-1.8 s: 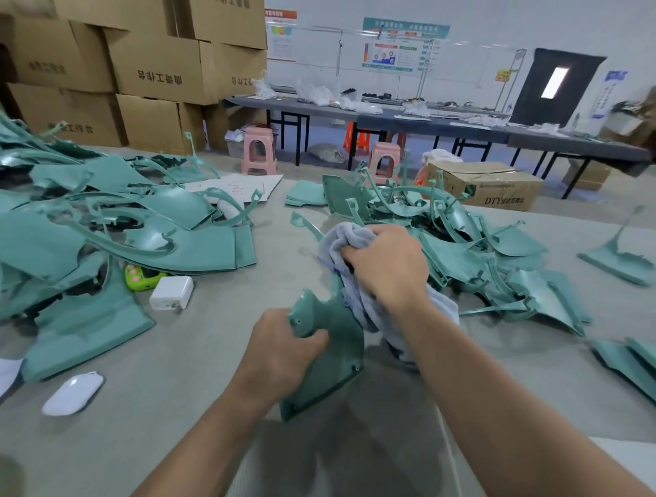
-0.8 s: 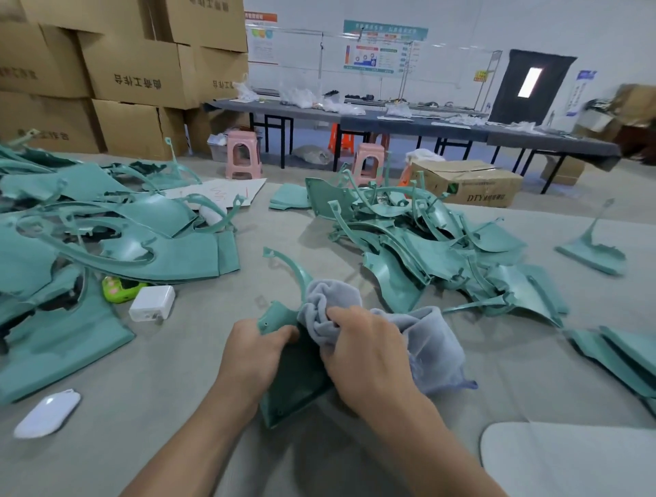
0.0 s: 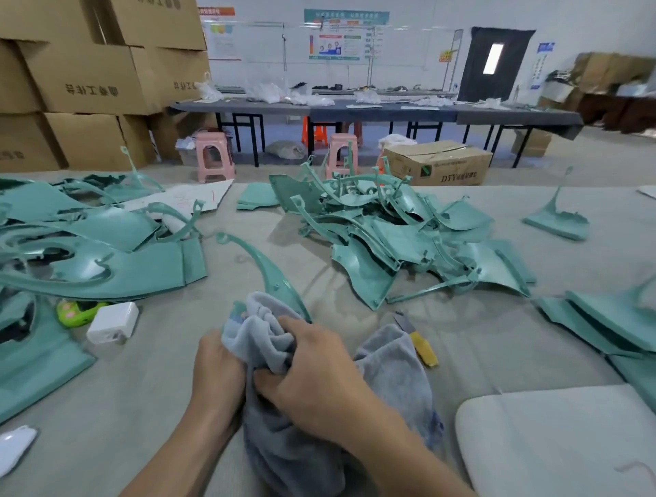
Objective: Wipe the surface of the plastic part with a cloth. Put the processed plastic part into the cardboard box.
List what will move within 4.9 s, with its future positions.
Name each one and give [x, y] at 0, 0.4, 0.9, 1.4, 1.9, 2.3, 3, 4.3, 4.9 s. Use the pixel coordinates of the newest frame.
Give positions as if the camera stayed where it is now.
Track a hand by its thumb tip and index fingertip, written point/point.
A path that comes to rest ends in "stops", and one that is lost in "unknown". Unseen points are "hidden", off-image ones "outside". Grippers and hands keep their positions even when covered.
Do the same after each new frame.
green plastic part with curved arm: [283, 295] [273, 305] [261, 274] [303, 313] [328, 290] [390, 299] hidden hidden hidden
blue-grey cloth: [328, 410] [329, 417] [318, 381] [397, 405] stops
left hand: [250, 320]/[256, 336] [250, 321]/[253, 351] [252, 313]/[259, 325] [301, 342]/[296, 315] [319, 355]/[320, 291] [346, 296]/[283, 233] unknown
right hand: [261, 368]/[268, 361] [265, 370]/[273, 370] [296, 305]/[310, 260] [317, 313]/[310, 311] [314, 304]/[313, 294] [397, 308]/[386, 285] unknown

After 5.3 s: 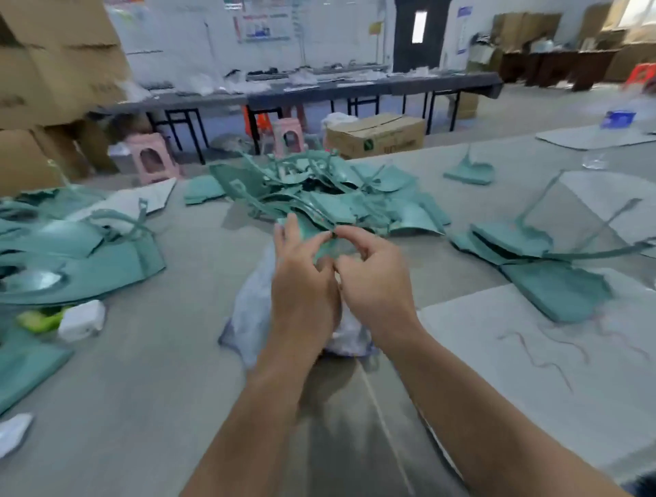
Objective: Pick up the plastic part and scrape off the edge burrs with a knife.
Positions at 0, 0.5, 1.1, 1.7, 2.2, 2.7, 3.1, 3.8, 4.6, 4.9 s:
blue-grey cloth: [261, 313] [261, 313] [286, 293] [218, 281] [198, 279] stops
green plastic part with curved arm: [323, 244] [291, 225] [310, 203] [332, 225] [272, 253] [287, 287] [298, 264] [321, 255] [281, 258] [259, 254]
yellow-handled knife: [354, 283] [354, 283] [354, 283] [354, 283] [354, 283] hidden hidden hidden [343, 279] [352, 260]
left hand: [321, 255]/[330, 231] [259, 257]/[229, 239] [343, 312]/[338, 266] [235, 268]/[218, 238] [288, 265]/[261, 231] [270, 250]/[278, 264] [291, 261]/[285, 255] [329, 303]/[316, 231] [270, 270]/[279, 251] [253, 264]/[259, 267]
right hand: [342, 257]/[334, 225] [281, 234]/[301, 205] [325, 194]/[314, 193] [354, 223]/[354, 215] [283, 293]/[281, 255] [303, 255]/[306, 271] [320, 241]/[308, 252] [336, 218]/[309, 235] [336, 278]/[354, 281] [352, 266]/[362, 277]

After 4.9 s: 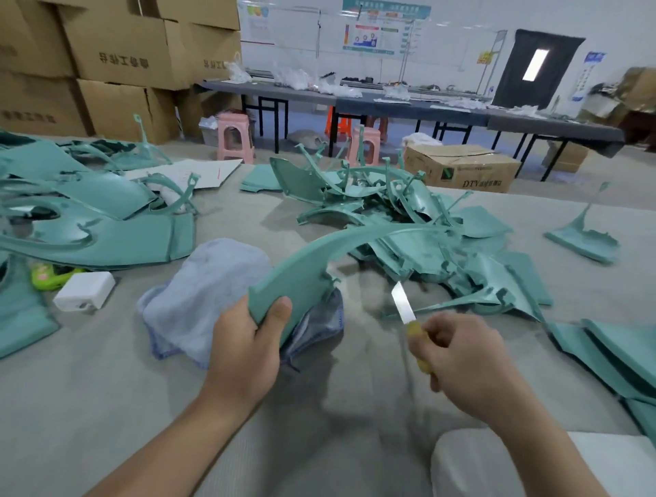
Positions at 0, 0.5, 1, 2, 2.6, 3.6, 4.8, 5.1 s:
green plastic part with curved arm: [297, 282] [311, 294] [312, 299] [314, 300] [321, 299] [309, 294] [270, 280] [286, 294]
yellow-handled knife: [413, 326] [339, 321] [360, 313] [345, 313] [384, 293] [484, 295] [441, 285] [434, 285]
left hand: [284, 297]/[291, 302] [303, 309]/[300, 331] [305, 313]/[304, 327] [310, 311]/[311, 322] [306, 314]/[322, 325] [288, 316]/[276, 342] [256, 300]/[253, 310] [261, 312]/[251, 329]
right hand: [410, 336]/[422, 358] [342, 335]/[352, 343] [368, 318]/[358, 330] [330, 329]/[344, 351] [381, 303]/[381, 334] [484, 298]/[501, 338] [443, 299]/[417, 307] [431, 298]/[408, 306]

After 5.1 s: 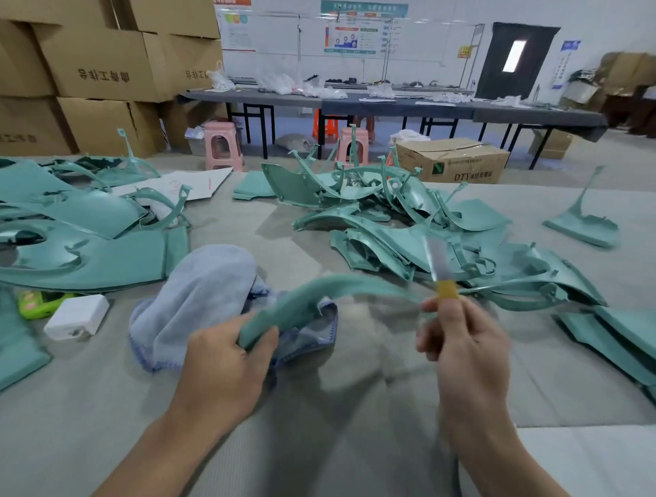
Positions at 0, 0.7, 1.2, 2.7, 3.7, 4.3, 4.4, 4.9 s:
green plastic part with curved arm: [292, 305] [305, 317] [307, 316] [283, 361] [284, 358] [287, 357] [287, 358] [291, 362]
yellow-handled knife: [446, 285] [401, 308] [424, 316] [350, 335] [367, 349] [372, 367] [379, 367] [361, 361]
left hand: [267, 326]/[259, 345] [277, 338]/[280, 345] [278, 329]/[285, 360] [273, 356]/[281, 346] [275, 351]/[279, 342] [275, 354]/[285, 341] [277, 354]/[286, 341] [281, 355]/[288, 339]
right hand: [444, 299]/[422, 309] [404, 307]/[395, 340] [433, 315]/[435, 352] [358, 340]/[366, 365] [371, 348]/[394, 379] [371, 373]/[352, 361] [378, 369]/[358, 358] [356, 361]/[333, 351]

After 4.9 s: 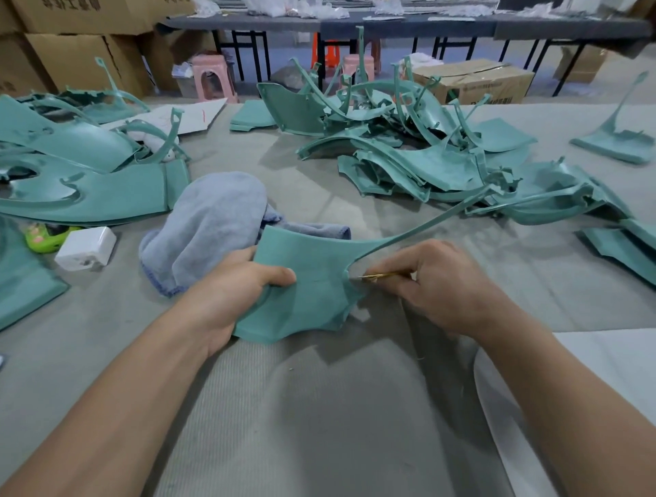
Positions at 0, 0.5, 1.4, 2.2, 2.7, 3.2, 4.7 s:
green plastic part with curved arm: [305, 283] [305, 277] [300, 265] [292, 247] [301, 247] [293, 243] [357, 209]
yellow-handled knife: [377, 276] [395, 269] [392, 251] [353, 269] [352, 257] [355, 251] [441, 209]
left hand: [295, 276]/[300, 261] [292, 273]/[299, 259] [289, 266]/[294, 263] [285, 245]/[293, 249] [285, 245]/[289, 253] [277, 244]/[283, 248] [329, 244]/[325, 253]
right hand: [372, 278]/[348, 266] [399, 273]/[382, 272] [390, 262]/[390, 275] [355, 284]/[368, 303] [353, 271]/[377, 291] [350, 267]/[382, 297] [432, 226]/[439, 249]

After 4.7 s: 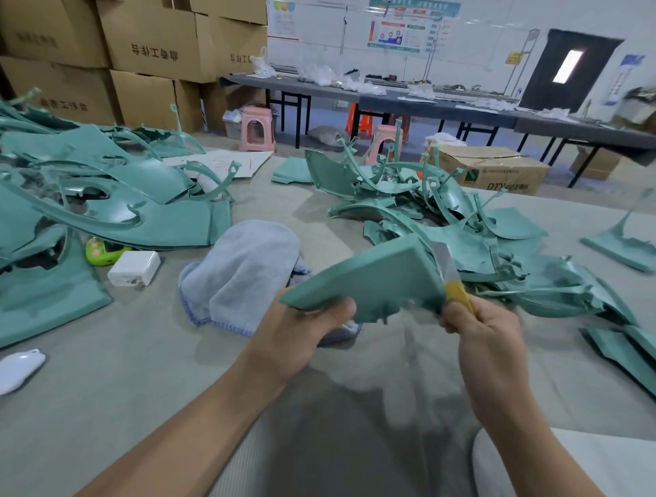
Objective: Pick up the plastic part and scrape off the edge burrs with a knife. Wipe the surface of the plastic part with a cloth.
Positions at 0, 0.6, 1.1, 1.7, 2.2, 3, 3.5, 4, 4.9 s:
blue-grey cloth: [248, 275] [248, 275] [248, 275] [248, 275] [248, 275] [248, 275] [248, 275] [277, 288] [281, 300]
green plastic part with curved arm: [381, 279] [369, 268] [385, 280] [377, 277] [342, 274] [321, 247] [234, 250] [221, 269] [332, 436]
yellow-handled knife: [454, 289] [338, 334] [397, 295] [413, 305] [456, 290] [417, 284] [400, 341] stops
left hand: [353, 305]/[347, 311] [323, 307]/[341, 267] [333, 306]/[352, 274] [332, 309]/[342, 273] [311, 290]/[325, 269] [301, 275]/[303, 256] [218, 254]/[217, 249] [192, 252]/[197, 249] [243, 250]/[283, 261]
right hand: [444, 302]/[448, 325] [349, 335]/[376, 375] [402, 303]/[420, 334] [423, 313]/[450, 341] [447, 299]/[464, 332] [411, 302]/[426, 333] [426, 317]/[440, 294] [265, 269]/[293, 222] [250, 299]/[265, 243]

